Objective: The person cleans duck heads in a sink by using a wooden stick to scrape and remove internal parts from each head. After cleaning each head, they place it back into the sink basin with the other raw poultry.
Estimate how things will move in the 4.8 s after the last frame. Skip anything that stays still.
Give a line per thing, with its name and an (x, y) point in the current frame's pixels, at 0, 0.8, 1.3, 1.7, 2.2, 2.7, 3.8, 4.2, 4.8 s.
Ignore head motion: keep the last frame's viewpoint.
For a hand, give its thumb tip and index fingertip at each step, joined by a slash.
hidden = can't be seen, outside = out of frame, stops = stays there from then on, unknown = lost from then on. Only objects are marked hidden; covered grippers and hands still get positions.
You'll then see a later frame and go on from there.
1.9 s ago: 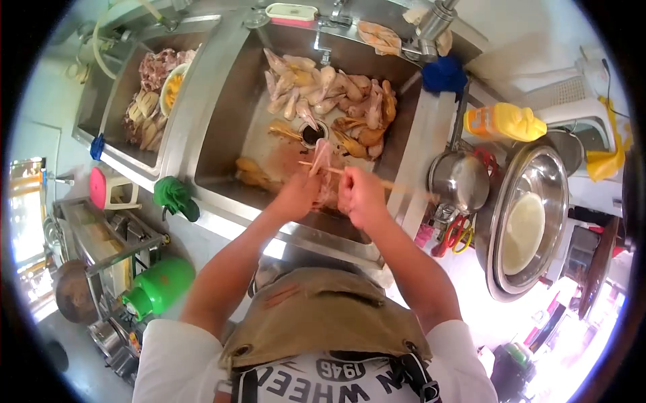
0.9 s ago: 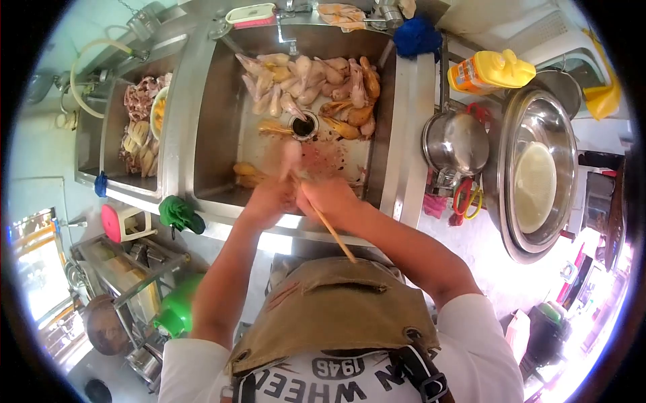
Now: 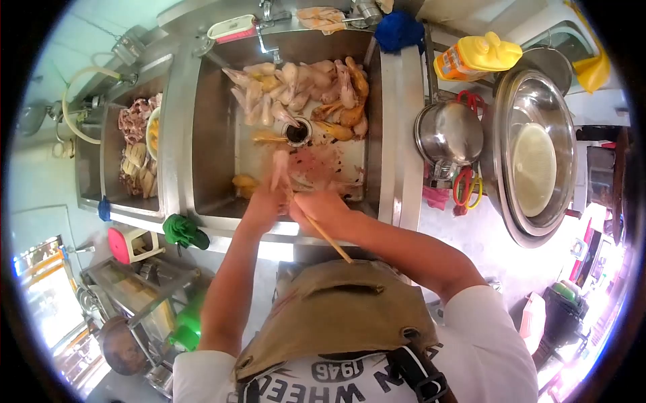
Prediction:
wooden stick: (319, 227) (316, 233) (306, 214) (307, 216) (299, 190) (302, 175) (317, 206) (284, 247) (286, 242)
yellow duck head: (245, 184) (245, 184) (245, 184) (245, 184) (245, 184) (245, 184) (248, 161) (210, 188) (233, 167)
left hand: (288, 192)/(293, 180) (279, 190)/(280, 181) (298, 182)/(300, 189) (287, 185)/(287, 187) (280, 174)/(286, 158) (298, 150)/(295, 144) (250, 172)/(254, 171) (226, 205)/(231, 177) (235, 183)/(248, 164)
right hand: (294, 207)/(301, 209) (292, 214)/(304, 213) (297, 203)/(304, 200) (287, 205)/(297, 204) (280, 177)/(289, 182) (297, 171)/(300, 173) (298, 185)/(296, 207) (251, 232)/(262, 234) (258, 224)/(269, 224)

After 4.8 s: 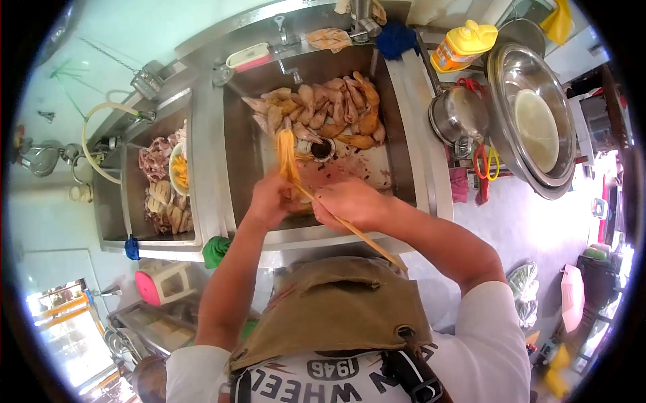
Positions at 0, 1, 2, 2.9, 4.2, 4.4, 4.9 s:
wooden stick: (348, 225) (335, 172) (335, 214) (326, 231) (329, 211) (335, 204) (330, 183)
yellow duck head: (288, 164) (280, 170) (287, 172) (284, 172) (272, 163) (277, 163) (277, 171)
left hand: (288, 182)/(297, 165) (292, 191)/(293, 180) (295, 194)/(300, 179) (284, 184)/(289, 175) (289, 175)/(292, 170) (293, 177)/(294, 172) (289, 187)/(284, 173)
right hand: (320, 212)/(329, 211) (314, 171)/(320, 185) (306, 195)/(315, 198) (303, 210)/(312, 212) (300, 185)/(306, 190) (298, 178)/(305, 184) (299, 173)/(308, 185)

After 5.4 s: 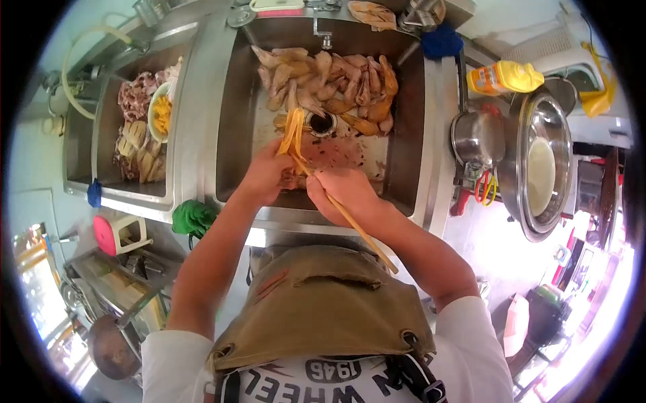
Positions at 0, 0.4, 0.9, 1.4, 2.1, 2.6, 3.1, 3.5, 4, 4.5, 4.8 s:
wooden stick: (345, 214) (334, 219) (346, 198) (344, 207) (366, 202) (362, 244) (342, 188) (374, 201) (431, 225) (435, 218) (444, 218)
yellow duck head: (292, 141) (309, 146) (312, 150) (316, 156) (302, 132) (317, 135) (379, 161) (341, 132) (302, 159) (300, 158) (298, 163)
left hand: (294, 160)/(298, 141) (312, 174)/(314, 155) (308, 166)/(305, 146) (294, 162)/(288, 136) (310, 154)/(309, 139) (320, 163)/(320, 148) (389, 171)/(383, 176) (333, 142)/(339, 147) (290, 142)/(322, 162) (300, 141)/(318, 160) (294, 164)/(315, 161)
right hand: (313, 182)/(323, 189) (313, 182)/(322, 185) (318, 163)/(325, 170) (330, 210)/(333, 196) (339, 177)/(351, 190) (340, 200)/(346, 205) (342, 199)/(348, 197) (370, 201)/(367, 194) (413, 200)/(400, 225) (405, 201)/(413, 217) (412, 205)/(420, 216)

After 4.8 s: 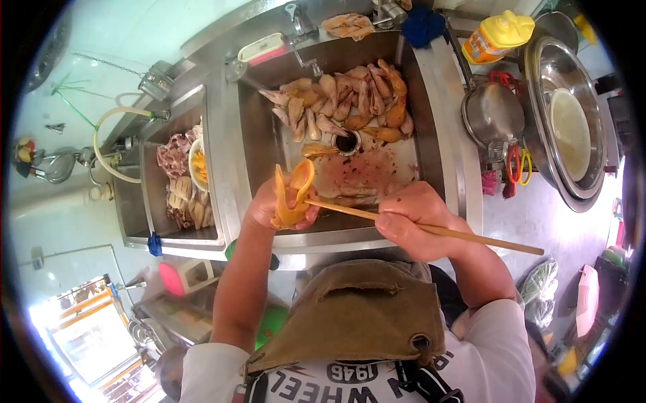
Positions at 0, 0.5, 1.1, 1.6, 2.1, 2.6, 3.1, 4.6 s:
wooden stick: (424, 227) (430, 224) (437, 208) (429, 221) (406, 228) (364, 263) (343, 226) (360, 223)
yellow duck head: (292, 199) (292, 205) (298, 204) (294, 200) (311, 171) (312, 173) (337, 179) (330, 185)
left hand: (287, 202)/(308, 194) (284, 211)/(308, 205) (291, 213)/(312, 204) (284, 205)/(317, 194) (311, 191)/(314, 167) (315, 197)/(322, 174) (319, 186)/(333, 188) (328, 203)/(334, 192)
right hand: (381, 222)/(399, 229) (379, 222)/(399, 230) (380, 211)/(401, 219) (375, 213)/(395, 221) (367, 215)/(384, 223) (334, 227)/(348, 229) (341, 200)/(352, 201) (334, 202)/(345, 203)

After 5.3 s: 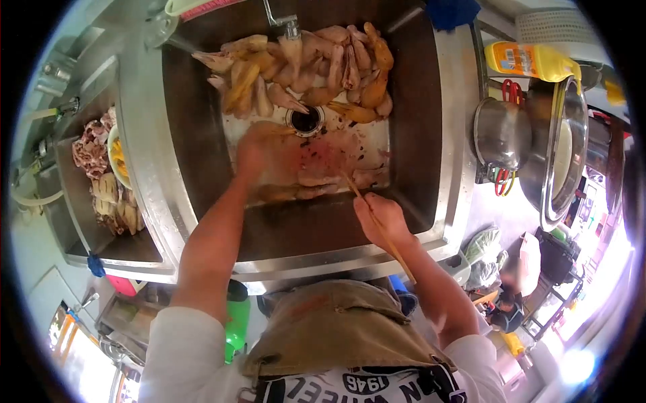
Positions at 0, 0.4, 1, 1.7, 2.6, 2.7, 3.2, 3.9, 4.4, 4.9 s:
wooden stick: (380, 226) (380, 265) (372, 248) hidden (443, 335) (434, 330) (421, 303) (448, 256) (428, 312) (399, 288)
yellow duck head: (278, 192) (290, 184) (307, 171) (396, 221) (388, 242) (383, 233) (392, 231) (364, 205) (377, 228) (345, 198)
left hand: (268, 138)/(258, 124) (295, 175)/(295, 162) (322, 207)/(313, 198) (404, 257)/(399, 255) (381, 278)/(396, 235) (373, 267)/(384, 234) (386, 250)/(393, 236) (339, 227)/(343, 213) (372, 251)/(376, 228) (350, 236)/(356, 213)
right hand: (357, 201)/(366, 209) (376, 233)/(383, 241) (365, 269)/(367, 250) (436, 306)/(425, 296) (432, 325)/(438, 326) (419, 315)/(429, 316) (407, 291)/(415, 286) (431, 250)/(418, 265) (417, 306)/(420, 302) (391, 302)/(392, 294)

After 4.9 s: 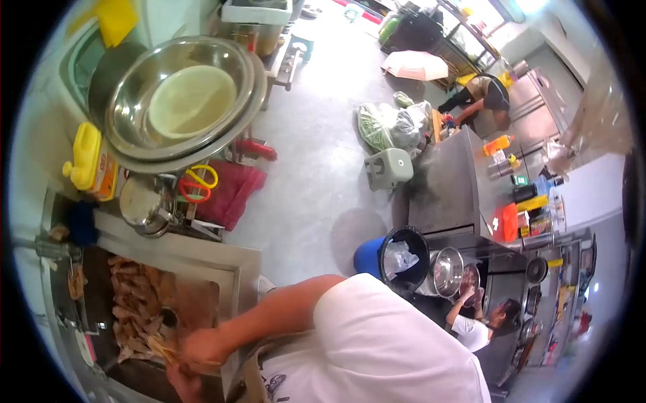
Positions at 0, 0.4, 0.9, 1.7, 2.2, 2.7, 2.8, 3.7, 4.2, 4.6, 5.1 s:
wooden stick: (197, 361) hidden hidden (196, 361) (200, 380) (214, 385) (214, 379) (173, 337) (189, 361) (153, 333) (194, 377)
yellow duck head: (164, 352) (165, 347) (163, 352) (168, 363) (160, 373) (163, 369) (164, 369) (164, 360) (158, 360) (171, 366) (166, 373)
left hand: (175, 363)/(174, 349) (172, 355)/(175, 355) (178, 366)/(173, 359) (182, 369)/(173, 361) (173, 374)/(164, 368) (172, 372)/(173, 365) (171, 371)/(173, 364) (160, 365)/(163, 360) (169, 360)/(165, 354) (186, 373)/(175, 364) (178, 377)/(171, 369)
right hand: (201, 371)/(205, 364) (198, 365)/(202, 361) (196, 370)/(199, 365) (184, 368)/(190, 364) (190, 384)/(192, 379) (198, 383)/(200, 376) (200, 379)/(200, 372) (165, 359)/(169, 355) (173, 367)/(179, 363) (156, 356)/(167, 359) (183, 384)/(188, 379)

